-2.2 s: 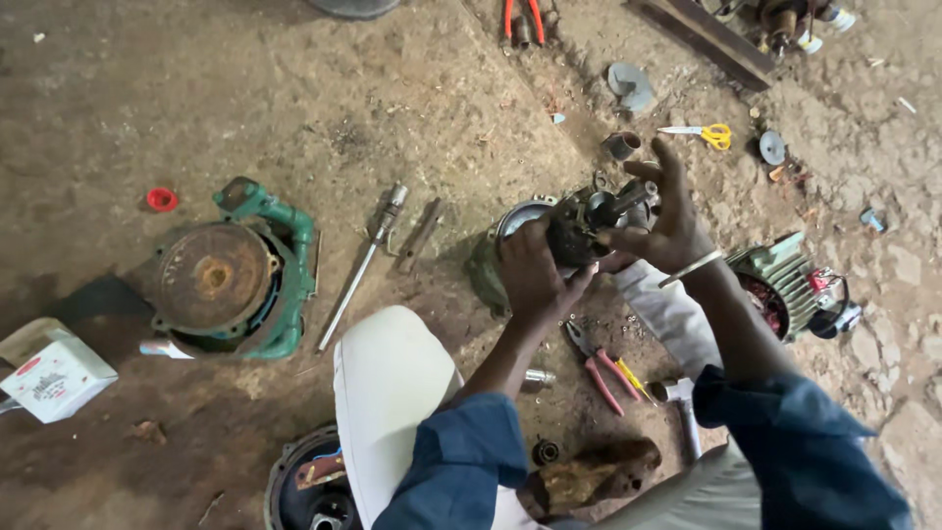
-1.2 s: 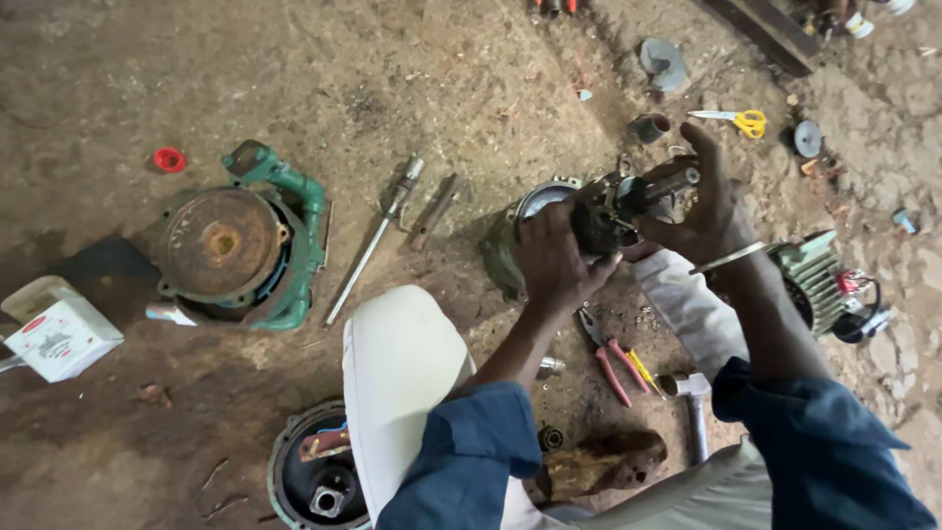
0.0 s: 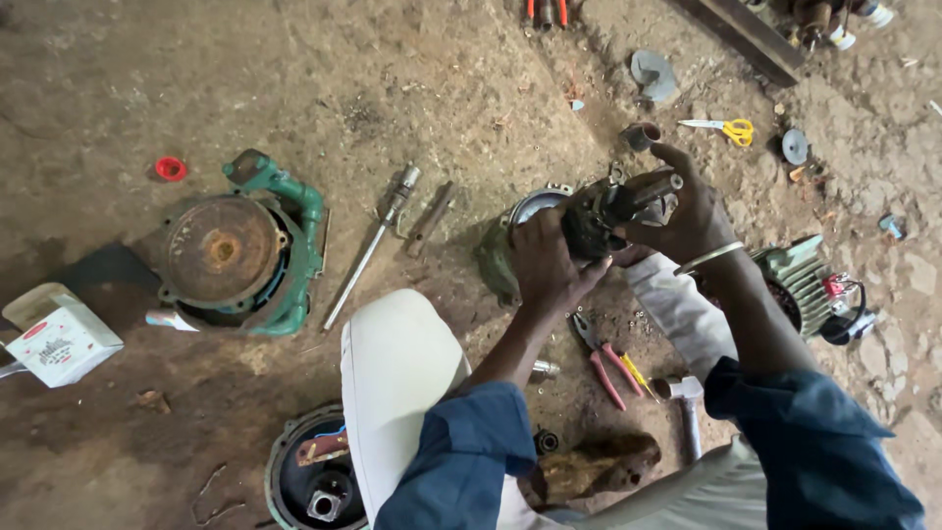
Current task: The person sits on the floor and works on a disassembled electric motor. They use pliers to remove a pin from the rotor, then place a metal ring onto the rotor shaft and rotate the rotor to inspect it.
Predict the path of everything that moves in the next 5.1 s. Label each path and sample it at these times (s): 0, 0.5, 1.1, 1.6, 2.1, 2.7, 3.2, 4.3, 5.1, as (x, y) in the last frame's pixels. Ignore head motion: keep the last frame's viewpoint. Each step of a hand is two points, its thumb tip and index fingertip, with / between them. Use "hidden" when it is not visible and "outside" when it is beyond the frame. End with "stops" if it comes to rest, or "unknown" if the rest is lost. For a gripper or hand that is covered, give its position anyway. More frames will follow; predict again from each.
right hand: (622, 234)/(652, 147) (624, 235)/(659, 149) (624, 236)/(655, 148) (623, 233)/(649, 146) (621, 231)/(651, 141) (618, 229)/(650, 143) (620, 229)/(667, 139) (618, 240)/(653, 147) (616, 238)/(637, 159)

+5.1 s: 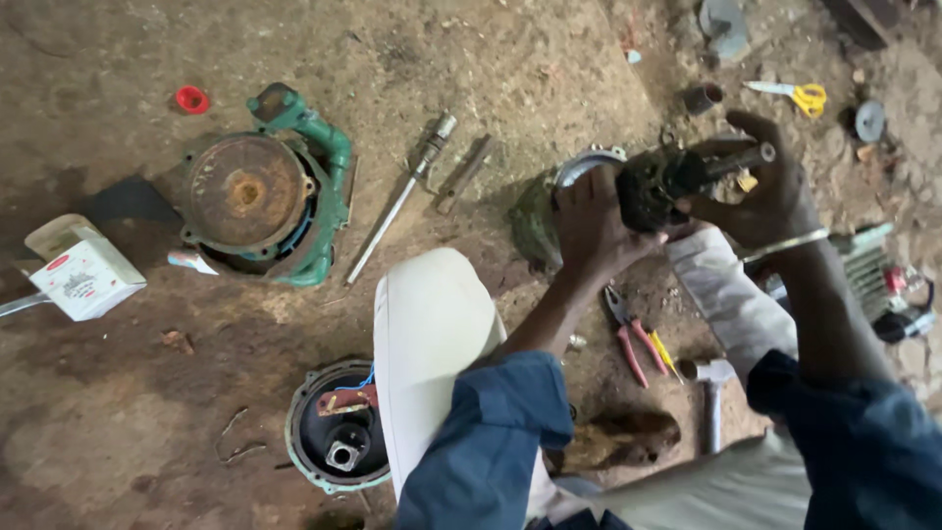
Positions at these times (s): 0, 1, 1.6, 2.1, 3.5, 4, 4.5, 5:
motor rotor with shaft and green end housing: (640, 193) (632, 201) (630, 212) (669, 237) (695, 255) (690, 255) (687, 251) (679, 245)
left hand: (657, 226)/(614, 178) (617, 148)/(636, 152) (615, 198)/(631, 187) (678, 281)/(668, 228) (686, 297)/(682, 238) (680, 291)/(678, 239) (684, 290)/(680, 240) (671, 292)/(673, 238)
right hand: (681, 210)/(728, 120) (733, 200)/(682, 170) (725, 243)/(664, 205) (721, 294)/(674, 241) (728, 302)/(692, 243) (727, 297)/(698, 245) (725, 297)/(695, 244) (716, 314)/(689, 246)

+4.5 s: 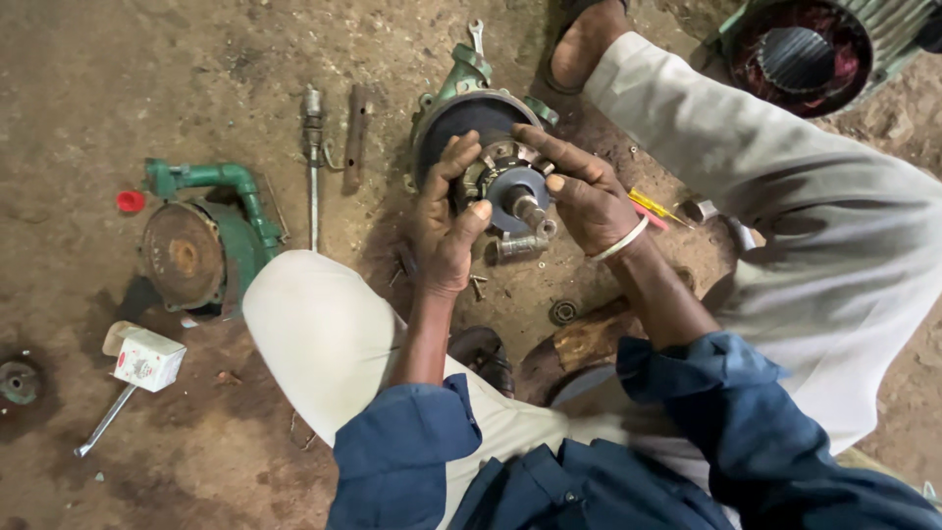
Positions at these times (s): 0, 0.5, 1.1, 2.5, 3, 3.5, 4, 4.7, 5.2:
right hand: (549, 184)/(523, 133) (551, 204)/(522, 136) (555, 206)/(523, 140) (551, 213)/(525, 145) (559, 211)/(525, 147) (551, 211)/(528, 146) (567, 208)/(526, 145) (556, 208)/(527, 146) (559, 210)/(527, 147)

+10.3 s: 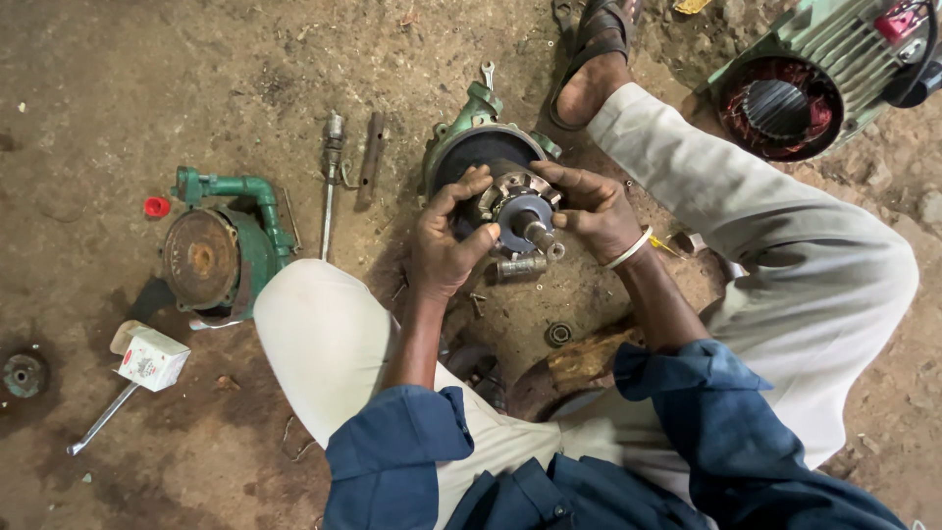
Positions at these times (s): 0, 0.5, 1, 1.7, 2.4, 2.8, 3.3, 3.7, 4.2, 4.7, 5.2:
motor rotor with shaft and green end housing: (499, 181) (499, 183) (501, 181) (501, 179) (497, 174) (496, 173) (498, 176) (497, 178) (498, 175) (488, 169) (456, 137)
left hand: (492, 230)/(487, 186) (496, 232)/(488, 186) (502, 229)/(491, 186) (499, 228)/(490, 184) (500, 225)/(487, 181) (499, 224)/(487, 180) (498, 223)/(486, 179) (498, 223)/(485, 179) (499, 222)/(487, 179) (477, 188)/(466, 146) (418, 133)/(407, 103)
right hand: (554, 222)/(539, 168) (569, 218)/(537, 170) (555, 219)/(541, 168) (555, 217)/(543, 168) (551, 216)/(537, 163) (550, 214)/(537, 164) (549, 215)/(537, 166) (550, 216)/(538, 166) (553, 213)/(540, 165) (534, 178)/(528, 134) (475, 109)/(467, 87)

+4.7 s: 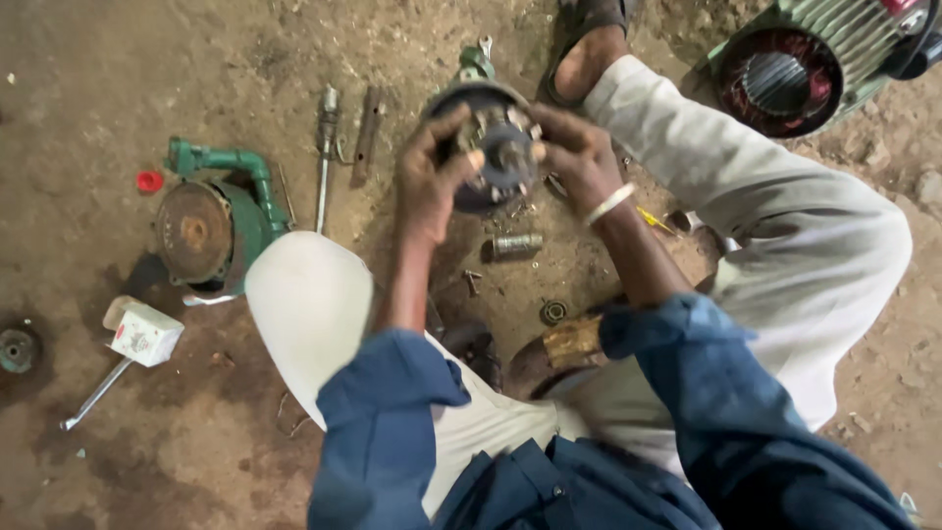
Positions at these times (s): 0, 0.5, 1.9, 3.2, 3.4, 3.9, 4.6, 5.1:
motor rotor with shaft and green end housing: (486, 144) (455, 113) (458, 110) (465, 106) (462, 103) (466, 102) (456, 110) (456, 110)
pliers with pinkish-red handles: (559, 187) (559, 187) (559, 187) (559, 187) (559, 187) (559, 187) (583, 189) (642, 184)
small yellow screwdriver: (653, 221) hidden hidden hidden (561, 146) (563, 216) stops
dark steel rod: hidden (396, 268) (396, 268) (396, 268) (396, 268) (396, 268) (423, 282) (573, 221)
left hand: (474, 163)/(463, 121) (414, 108)/(403, 77) (419, 89)/(416, 73) (487, 132)/(401, 58) (487, 132)/(409, 52) (480, 132)/(395, 61) (422, 254)/(408, 261) (551, 235)/(573, 217)
right hand: (532, 153)/(526, 109) (473, 83)/(464, 61) (485, 73)/(475, 64) (604, 205)/(613, 196) (591, 171)/(594, 158) (590, 224)/(578, 210) (575, 230)/(594, 196) (598, 222)/(592, 221)

